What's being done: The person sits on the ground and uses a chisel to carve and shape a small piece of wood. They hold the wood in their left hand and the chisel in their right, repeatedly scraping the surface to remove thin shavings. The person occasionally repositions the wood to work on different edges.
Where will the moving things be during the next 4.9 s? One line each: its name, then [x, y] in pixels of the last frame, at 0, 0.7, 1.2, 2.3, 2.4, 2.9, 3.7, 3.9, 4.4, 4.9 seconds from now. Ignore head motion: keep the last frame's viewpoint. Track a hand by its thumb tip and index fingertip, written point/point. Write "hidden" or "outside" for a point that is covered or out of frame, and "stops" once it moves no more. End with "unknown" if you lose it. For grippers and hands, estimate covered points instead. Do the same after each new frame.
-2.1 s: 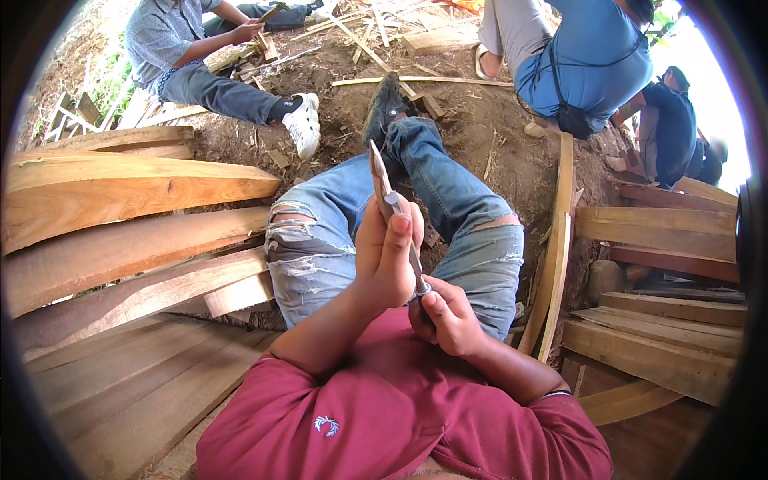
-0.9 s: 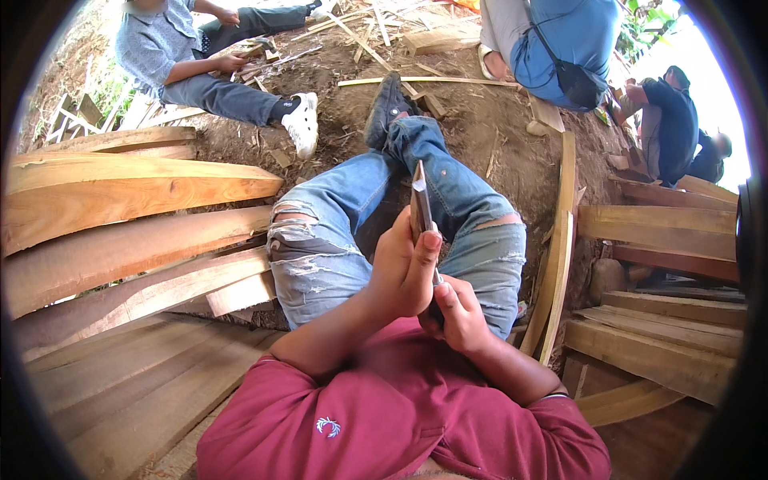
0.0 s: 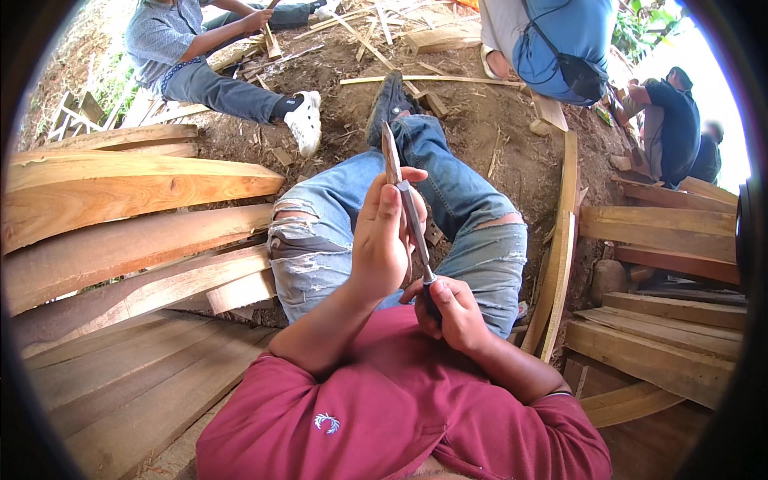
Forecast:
pointed wooden stick: [394, 174] [394, 180] [401, 195] [408, 211] [414, 206] [419, 202] [404, 201] [402, 201] [408, 197] [414, 199]
blue-handled chisel: [424, 258] [429, 264] [440, 228] [430, 223] [435, 221] [438, 219] [439, 225] [457, 220] [496, 259] [480, 240]
left hand: [383, 184]/[416, 174] [406, 197]/[421, 180] [407, 190]/[408, 165] [373, 180]/[392, 182] [371, 180]/[394, 183] [400, 191]/[420, 189] [385, 186]/[401, 185] [384, 187]/[399, 185] [401, 192]/[405, 189] [402, 193]/[409, 190]
right hand: [436, 278]/[405, 300] [436, 284]/[405, 304] [421, 265]/[416, 260] [438, 251]/[426, 262] [440, 249]/[427, 261] [446, 247]/[428, 258] [452, 246]/[433, 251] [474, 238]/[465, 235] [503, 276]/[514, 270] [462, 270]/[461, 260]

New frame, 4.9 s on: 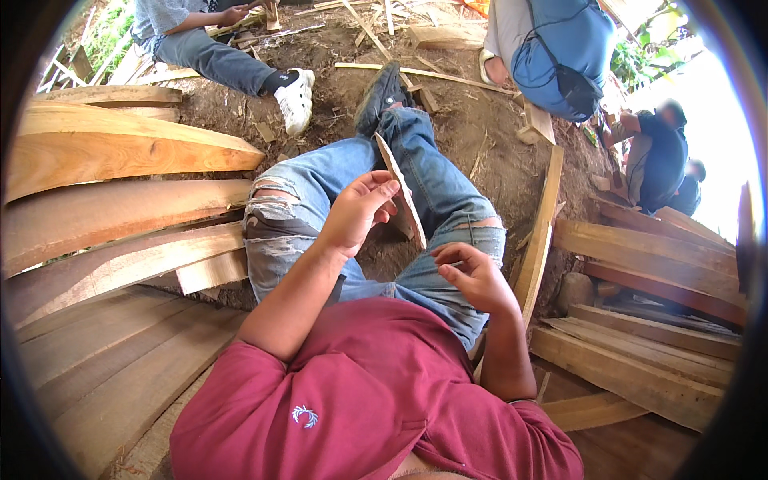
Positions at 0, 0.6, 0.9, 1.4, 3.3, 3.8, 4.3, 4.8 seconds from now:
pointed wooden stick: [403, 191] [408, 197] [442, 197] hidden [417, 199] [381, 218] [399, 224] [377, 153]
blue-handled chisel: [472, 235] [472, 235] [472, 235] [472, 235] hidden hidden [474, 258] [446, 246]
left hand: [392, 183]/[399, 181] [396, 191]/[406, 186] [387, 197]/[392, 202] [393, 260]/[383, 253] [399, 204]/[406, 227] [389, 222]/[392, 228] [403, 237]/[402, 239] [381, 174]/[386, 168]
right hand: [443, 268]/[442, 257] [433, 264]/[422, 250] [476, 202]/[465, 200] outside [433, 216]/[423, 215] [427, 245]/[429, 227] [465, 281]/[485, 275] [452, 252]/[438, 264]

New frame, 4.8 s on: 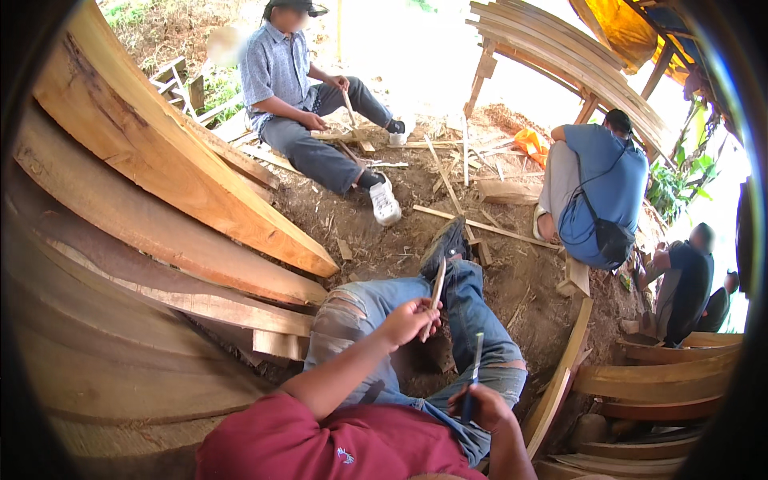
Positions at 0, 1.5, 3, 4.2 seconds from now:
pointed wooden stick: [436, 296] [440, 289] [480, 332] [470, 327]
blue-handled chisel: [473, 378] [507, 325] [533, 315] [534, 317]
left hand: [436, 314]/[440, 309] [440, 320]/[443, 307] [452, 337]/[472, 354] [456, 350]/[457, 331]
right hand: [477, 384]/[463, 392] [488, 333]/[487, 336] [510, 316]/[502, 310] [513, 320]/[501, 314]

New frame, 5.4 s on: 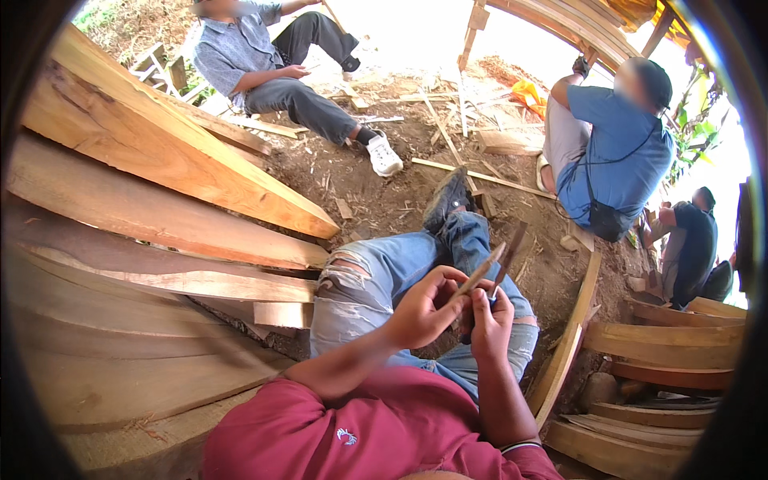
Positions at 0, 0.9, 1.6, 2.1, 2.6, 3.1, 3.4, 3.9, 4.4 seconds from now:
pointed wooden stick: [475, 277] [442, 299] [433, 260] [434, 268] [442, 274] [449, 270] [467, 288] [473, 292] [476, 297]
blue-handled chisel: [496, 286] [475, 292] [434, 312] [438, 318] [444, 321] [503, 288] [500, 279] [536, 285] [529, 286]
left hand: [464, 299]/[465, 282] [437, 261]/[445, 250] [422, 236]/[440, 225] [424, 246]/[446, 236] [434, 260]/[457, 243] [450, 275]/[446, 266] [458, 292]/[461, 280] [455, 301]/[462, 285] [462, 307]/[466, 289]
right hand: [475, 288]/[469, 286] [452, 311]/[452, 307] [447, 326]/[426, 323] [447, 327]/[422, 337] [446, 332]/[431, 347] [478, 301]/[473, 302] [474, 291]/[474, 285] [508, 290]/[503, 286] [500, 293]/[497, 286]

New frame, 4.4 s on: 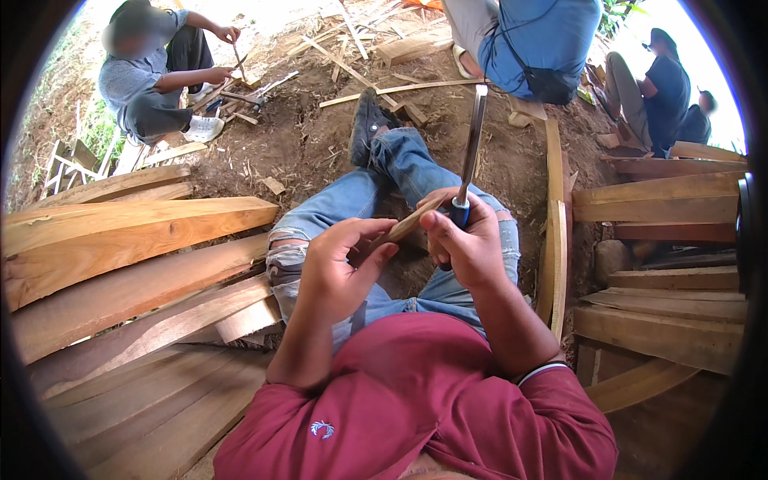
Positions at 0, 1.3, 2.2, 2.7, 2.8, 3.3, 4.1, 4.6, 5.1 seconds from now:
pointed wooden stick: [403, 227] [375, 211] [418, 232] [423, 243] stops
blue-handled chisel: [463, 190] [472, 201] [437, 252] [433, 256] [434, 256] [435, 253] stops
left hand: [391, 244]/[389, 222] [335, 212]/[337, 200] [420, 241]/[427, 246] [427, 252]/[434, 256] stops
right hand: [428, 212]/[425, 203] [444, 222]/[442, 212] [437, 257]/[433, 252] stops

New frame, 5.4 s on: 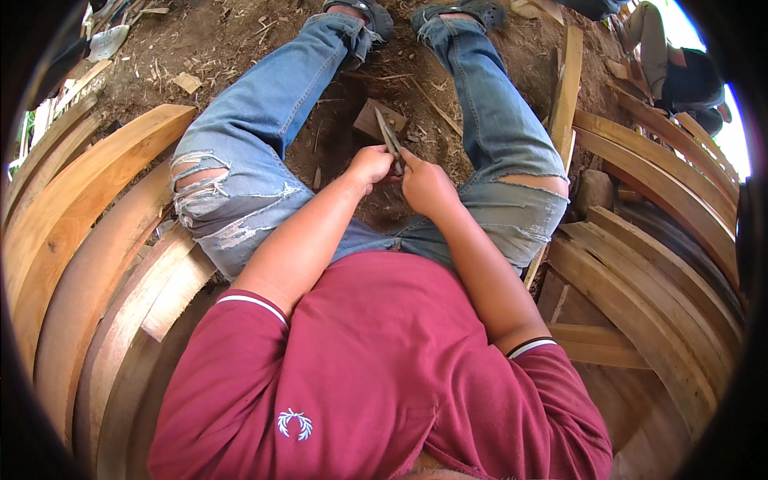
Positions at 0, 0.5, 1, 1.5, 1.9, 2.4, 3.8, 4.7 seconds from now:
blue-handled chisel: [397, 150] [398, 146] [402, 157] [402, 155] [406, 158] [400, 148] [412, 138] [414, 158]
right hand: [409, 169]/[406, 153] [406, 162]/[401, 147] [412, 174]/[408, 157] [413, 172]/[408, 154] [414, 172]/[408, 153] [408, 168]/[406, 149] [418, 158]/[417, 140] [424, 171]/[419, 156]

